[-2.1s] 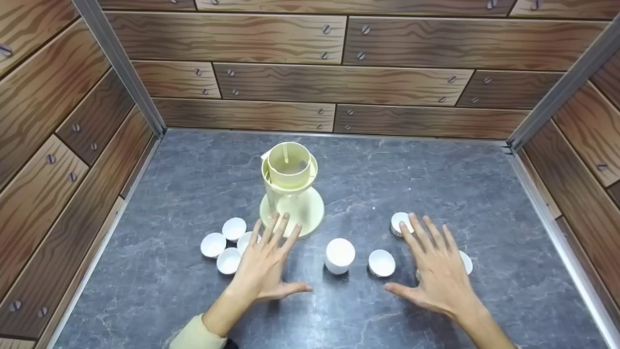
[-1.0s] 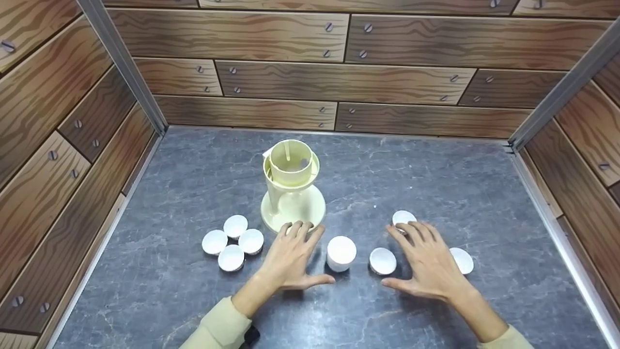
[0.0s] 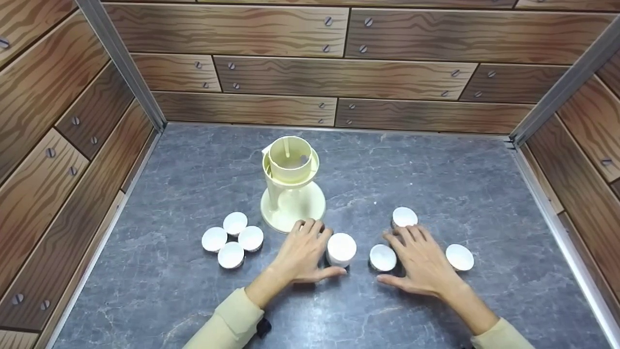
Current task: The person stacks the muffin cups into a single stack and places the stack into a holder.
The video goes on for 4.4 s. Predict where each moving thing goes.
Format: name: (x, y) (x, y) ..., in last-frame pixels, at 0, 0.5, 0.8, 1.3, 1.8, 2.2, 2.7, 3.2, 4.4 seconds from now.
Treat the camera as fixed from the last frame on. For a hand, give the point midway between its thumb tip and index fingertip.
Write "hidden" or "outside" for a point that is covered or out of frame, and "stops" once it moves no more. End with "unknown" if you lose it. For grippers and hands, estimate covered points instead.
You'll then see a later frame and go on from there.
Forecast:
white paper muffin cup: (383, 258) (383, 258) (383, 258) (383, 257) (383, 255) (382, 251) (379, 246) (375, 243) (362, 237)
right hand: (386, 258) (386, 260) (388, 261) (388, 261) (388, 258) (387, 253) (384, 251) (381, 246) (368, 241)

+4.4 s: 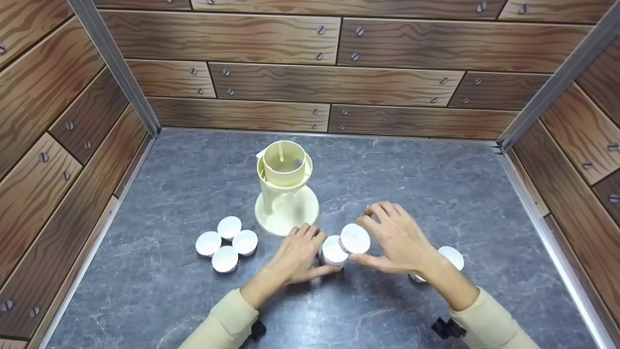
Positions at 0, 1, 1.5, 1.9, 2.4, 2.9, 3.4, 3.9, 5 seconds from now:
white paper muffin cup: (355, 239) (344, 244) (341, 244) (339, 246) stops
right hand: (361, 243) (351, 247) (348, 248) (346, 249) (344, 249) (343, 250) (342, 251) (342, 252) (356, 245)

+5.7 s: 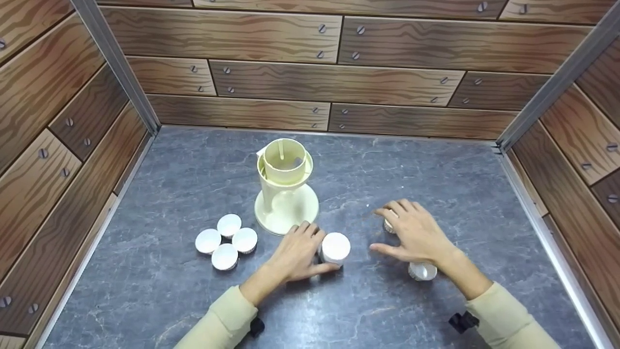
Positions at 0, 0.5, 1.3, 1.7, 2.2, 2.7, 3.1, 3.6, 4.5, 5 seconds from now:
right hand: (380, 232) (391, 225) (395, 221) stops

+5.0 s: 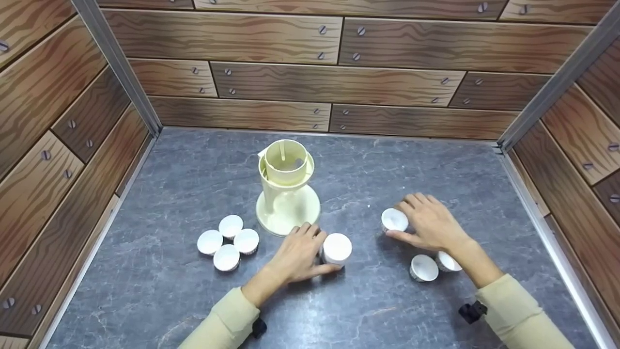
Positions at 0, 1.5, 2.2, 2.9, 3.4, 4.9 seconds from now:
white paper muffin cup: (394, 221) (379, 231) (368, 242) (366, 237) (354, 236) (340, 243)
right hand: (397, 223) (382, 235) (372, 246) (369, 240) (358, 238) (346, 245)

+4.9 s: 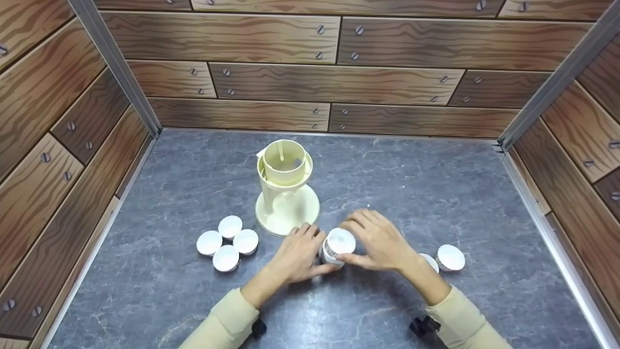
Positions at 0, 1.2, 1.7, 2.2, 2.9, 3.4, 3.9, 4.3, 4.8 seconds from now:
right hand: (346, 245) (342, 247) (342, 249) (341, 249) (349, 249) (362, 251) (377, 253) (393, 255) (409, 260)

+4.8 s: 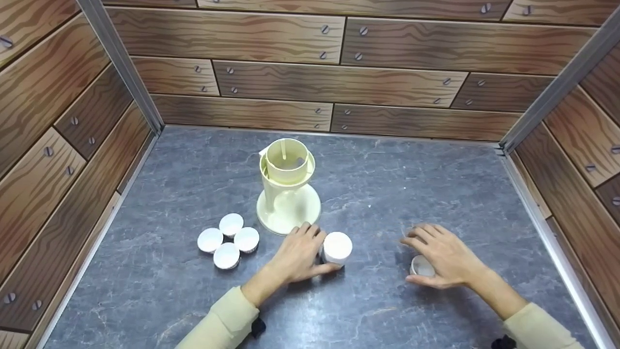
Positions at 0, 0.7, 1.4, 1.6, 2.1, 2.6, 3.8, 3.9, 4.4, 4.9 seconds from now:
white paper muffin cup: (423, 267) (423, 267) (424, 269) (424, 269) (421, 265) (414, 257) (393, 239) (391, 238) (382, 234) (372, 236)
right hand: (410, 261) (420, 266) (424, 270) (425, 270) (423, 266) (416, 260) (395, 243) (393, 241) (384, 238) (375, 240)

